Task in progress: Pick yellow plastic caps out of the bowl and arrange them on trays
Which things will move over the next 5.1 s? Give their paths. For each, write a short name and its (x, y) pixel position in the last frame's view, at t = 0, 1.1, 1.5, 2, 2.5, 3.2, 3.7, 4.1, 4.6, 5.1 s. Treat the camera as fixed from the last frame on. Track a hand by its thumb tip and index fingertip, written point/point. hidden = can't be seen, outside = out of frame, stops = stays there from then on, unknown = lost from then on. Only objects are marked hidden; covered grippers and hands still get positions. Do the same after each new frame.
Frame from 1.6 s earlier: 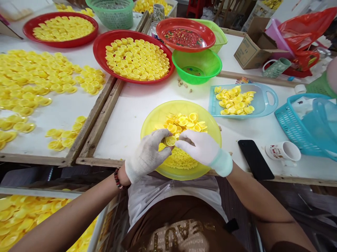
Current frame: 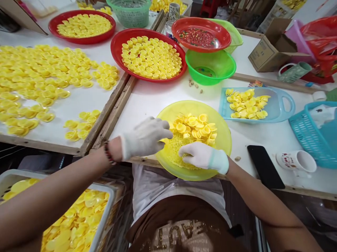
yellow plastic cap: hidden (188, 142) (185, 144) (59, 111) (56, 122) (52, 136) stops
yellow plastic cap: hidden hidden hidden hidden hidden hidden (189, 138) (169, 129) (181, 144) (181, 144)
left hand: (161, 139)/(165, 139) (186, 137)/(186, 139) (185, 149)/(187, 142) (67, 116)/(54, 111) (83, 121)/(77, 118) (188, 137)/(185, 132) (194, 138)/(187, 135) (170, 130)/(166, 127) (181, 144)/(179, 142) (184, 144)/(179, 142)
right hand: (185, 158)/(181, 159) (194, 143)/(192, 143) (191, 143)/(191, 147) (181, 165)/(183, 164) (184, 160)/(181, 161) (199, 147)/(194, 147) (200, 139)/(195, 137) (184, 148)/(184, 148) (189, 144)/(185, 143) (189, 146)/(184, 143)

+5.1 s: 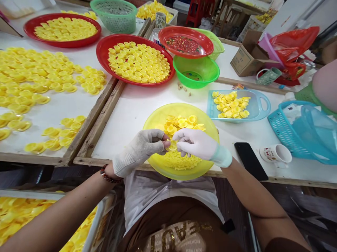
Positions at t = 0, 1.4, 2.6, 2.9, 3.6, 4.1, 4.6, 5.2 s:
yellow plastic cap: (172, 146) hidden (32, 148) stops
yellow plastic cap: hidden hidden (172, 145) (170, 144) (173, 144) (172, 142) (74, 117) (38, 136)
right hand: (179, 147)/(174, 145) (170, 153)/(170, 153) (177, 146)/(174, 146) (182, 142)/(179, 144) (175, 144)/(176, 144) (182, 139)/(178, 141) (176, 148)/(175, 146) (172, 146)/(175, 152)

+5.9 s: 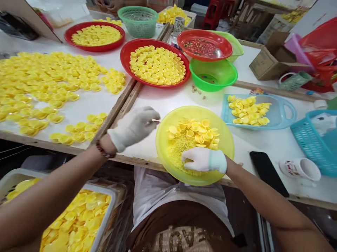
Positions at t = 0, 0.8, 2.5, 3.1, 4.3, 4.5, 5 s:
yellow plastic cap: hidden (190, 140) hidden (79, 119) stops
yellow plastic cap: hidden hidden hidden hidden (181, 147) (175, 141) (79, 104)
left hand: (155, 121)/(156, 121) (185, 141)/(188, 138) unknown
right hand: (185, 166)/(185, 167) (197, 141)/(190, 138) (182, 158)/(183, 158) (194, 157)/(190, 157) (184, 148)/(188, 148) (193, 150)/(188, 148) (187, 151)/(185, 150)

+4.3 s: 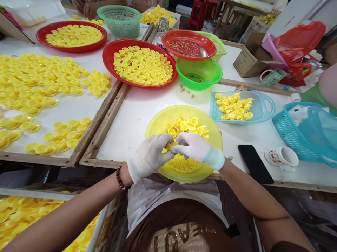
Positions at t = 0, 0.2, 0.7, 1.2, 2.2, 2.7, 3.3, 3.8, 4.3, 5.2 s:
yellow plastic cap: (171, 146) (165, 141) (60, 110) (80, 116) stops
yellow plastic cap: hidden hidden hidden hidden (179, 141) (173, 146) (135, 115) (91, 109) (94, 110) (94, 110)
left hand: (172, 150)/(170, 144) (166, 145)/(164, 138) (70, 113)/(64, 109) unknown
right hand: (173, 148)/(178, 147) (183, 149)/(178, 147) (178, 150)/(176, 150) (170, 160)/(176, 158) (184, 141)/(182, 141) (178, 141)/(172, 141) (180, 158)/(178, 160) (178, 155)/(178, 157) (177, 166)/(178, 165) (183, 152)/(182, 157)

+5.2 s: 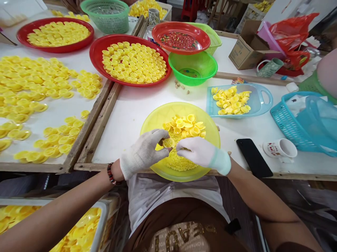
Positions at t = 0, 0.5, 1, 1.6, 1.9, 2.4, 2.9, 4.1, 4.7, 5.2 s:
yellow plastic cap: (168, 143) (76, 99) (77, 105) (77, 112) stops
yellow plastic cap: hidden hidden hidden hidden hidden (177, 146) (171, 145) (171, 147) (112, 113) (80, 118)
left hand: (169, 148)/(168, 141) (81, 97)/(77, 100) (153, 135)/(158, 128) (172, 146)/(173, 150) (175, 149)/(171, 144) (174, 150)/(176, 144) (173, 151)/(172, 142) (170, 151)/(170, 145) (114, 116)/(112, 111) (63, 118)/(55, 120)
right hand: (180, 152)/(179, 157) (181, 159)/(186, 163) (175, 167)/(180, 159) (192, 154)/(190, 153) (189, 150)/(186, 150) (186, 144)/(180, 144) (178, 153)/(179, 154) (178, 147)/(176, 151) (170, 154)/(171, 150) (179, 163)/(177, 164)

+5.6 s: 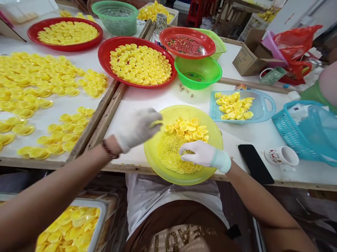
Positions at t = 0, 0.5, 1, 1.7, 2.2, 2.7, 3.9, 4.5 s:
yellow plastic cap: hidden (177, 143) (177, 144) (172, 140) (31, 108) hidden hidden hidden
left hand: (161, 124)/(161, 123) (172, 146)/(173, 139) (172, 148)/(173, 140) (170, 144)/(172, 136) (42, 112)/(37, 111) (47, 123)/(37, 125) (171, 140)/(172, 133) (179, 150)/(176, 142)
right hand: (184, 157)/(180, 158) (191, 151)/(187, 152) (186, 145)/(182, 146) (186, 140)/(181, 145) (175, 171)/(177, 168) (177, 167)/(176, 170) (188, 153)/(184, 154) (188, 143)/(184, 143)

